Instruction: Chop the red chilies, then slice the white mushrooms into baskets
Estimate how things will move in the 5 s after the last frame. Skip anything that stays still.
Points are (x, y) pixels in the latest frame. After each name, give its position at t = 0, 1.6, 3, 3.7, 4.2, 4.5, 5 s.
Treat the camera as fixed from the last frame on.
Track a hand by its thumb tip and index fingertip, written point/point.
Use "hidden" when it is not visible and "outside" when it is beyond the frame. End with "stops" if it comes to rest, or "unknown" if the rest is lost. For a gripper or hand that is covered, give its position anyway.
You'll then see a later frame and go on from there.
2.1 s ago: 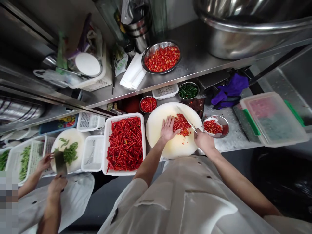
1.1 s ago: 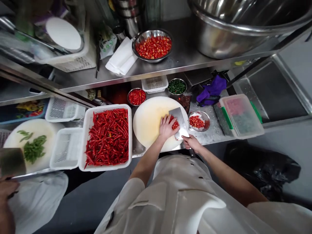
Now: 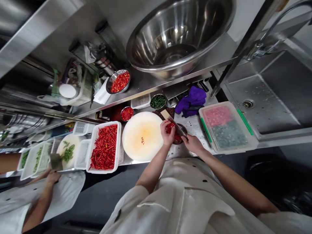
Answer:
steel cleaver: (172, 123) (175, 133) (161, 128) (159, 128) (159, 128) (159, 128) (159, 133)
handful of red chilies: hidden hidden hidden hidden hidden (104, 154) (103, 145)
left hand: (173, 126)/(170, 122) (143, 142)/(144, 140) (122, 157)/(124, 151) (118, 169)/(121, 160) (118, 162)/(119, 155) (106, 155)/(105, 150) (105, 146)/(104, 140)
right hand: (182, 137)/(181, 138) (177, 147)/(181, 152) (164, 139)/(171, 140) stops

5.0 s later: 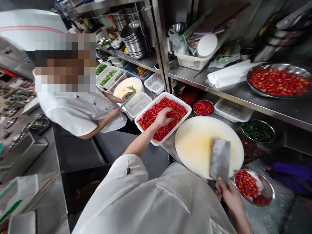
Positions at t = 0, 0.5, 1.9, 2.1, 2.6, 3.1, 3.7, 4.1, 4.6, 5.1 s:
steel cleaver: (226, 156) (225, 163) (220, 158) (209, 166) (210, 152) (237, 164) (220, 171) (239, 165) (232, 147) (224, 132)
handful of red chilies: (169, 116) (207, 147) (209, 141) (208, 145) (212, 147) (209, 144) (208, 140) (205, 139) stops
left hand: (170, 119)/(174, 113) (202, 149)/(207, 140) (208, 136)/(211, 125) (216, 139)/(221, 131) (209, 144)/(212, 141) (206, 151)/(211, 137) (221, 150)/(220, 138) (215, 147)/(222, 143) (218, 150)/(221, 145) (217, 149)/(218, 148)

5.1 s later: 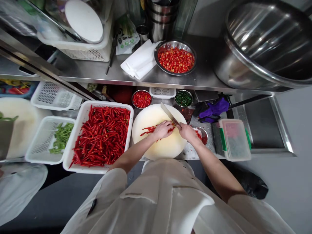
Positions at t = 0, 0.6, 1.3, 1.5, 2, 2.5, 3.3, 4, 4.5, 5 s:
steel cleaver: (169, 114) (167, 114) (167, 115) (165, 116) (164, 116) (163, 118) (159, 118) (172, 122) (172, 122) (162, 118)
handful of red chilies: (161, 129) (159, 129) (160, 129) (160, 131) (159, 131) (158, 133) (155, 135) (162, 133) stops
left hand: (172, 131)/(172, 130) (171, 133)/(170, 132) (167, 135)/(168, 133) (167, 135)/(167, 132) (166, 137)/(166, 135) (163, 138)/(164, 135) (161, 137)/(162, 135) (165, 135)/(164, 127) (165, 134)/(166, 132) (165, 137)/(165, 135)
right hand: (176, 125)/(177, 127) (174, 126)/(175, 128) (172, 128)/(173, 130) (170, 127)/(171, 129) (170, 129)/(171, 131) (168, 130)/(169, 132) (164, 130)/(163, 132) (178, 134)/(177, 135) (177, 134)/(177, 134) (169, 129)/(169, 131)

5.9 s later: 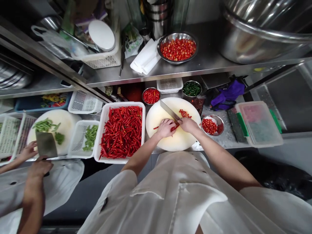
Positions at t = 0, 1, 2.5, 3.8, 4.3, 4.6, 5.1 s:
steel cleaver: (170, 112) (167, 112) (179, 114) (174, 110) (172, 112) (172, 112) (170, 115)
right hand: (178, 121)/(179, 123) (175, 123)/(177, 125) (187, 124)/(186, 124) (181, 121)/(183, 123) (180, 124)/(182, 126) (179, 125)/(181, 127) (176, 126)/(178, 128)

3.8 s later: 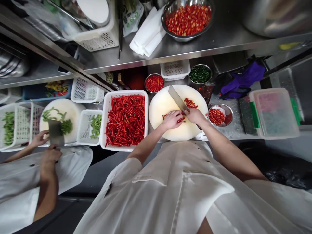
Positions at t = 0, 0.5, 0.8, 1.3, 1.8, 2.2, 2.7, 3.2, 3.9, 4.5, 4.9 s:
steel cleaver: (178, 99) (176, 102) (177, 102) (174, 106) (170, 105) (181, 107) (182, 105) (174, 105) (172, 108) stops
handful of red chilies: (178, 119) (178, 116) (177, 117) (175, 121) (173, 122) (177, 119) (179, 119) (180, 119) (177, 121) (186, 112) (187, 110)
left hand: (182, 121)/(182, 119) (180, 121)/(181, 120) (179, 122)/(179, 121) (177, 125)/(177, 123) (172, 125)/(174, 123) (180, 122)/(177, 112) (181, 122)/(180, 116) (180, 124)/(180, 123) (177, 124)/(177, 124) (175, 124)/(175, 125) (173, 119)/(172, 115)
right hand: (185, 112)/(188, 114) (184, 115)/(186, 117) (183, 116)/(185, 118) (180, 117)/(182, 119) (176, 117)/(178, 121) (189, 117)/(189, 118) (190, 115)/(190, 118) (183, 116)/(185, 118) (180, 120)/(182, 120) stops

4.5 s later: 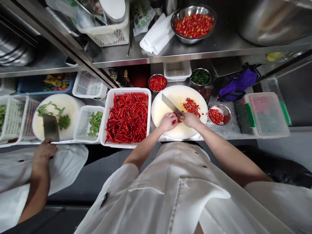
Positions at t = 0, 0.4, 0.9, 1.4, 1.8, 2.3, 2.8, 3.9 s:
left hand: (177, 121)/(177, 122) (175, 116)/(174, 112) (180, 123)/(179, 117) (178, 122)/(178, 123) (177, 123)/(177, 123) (175, 123)/(175, 123) (173, 124)/(173, 125) (176, 125)/(176, 125)
right hand: (180, 117)/(182, 118) (181, 116)/(182, 118) (178, 111)/(180, 114) (183, 117)/(184, 119) (180, 117)/(182, 119) (178, 119)/(180, 120) stops

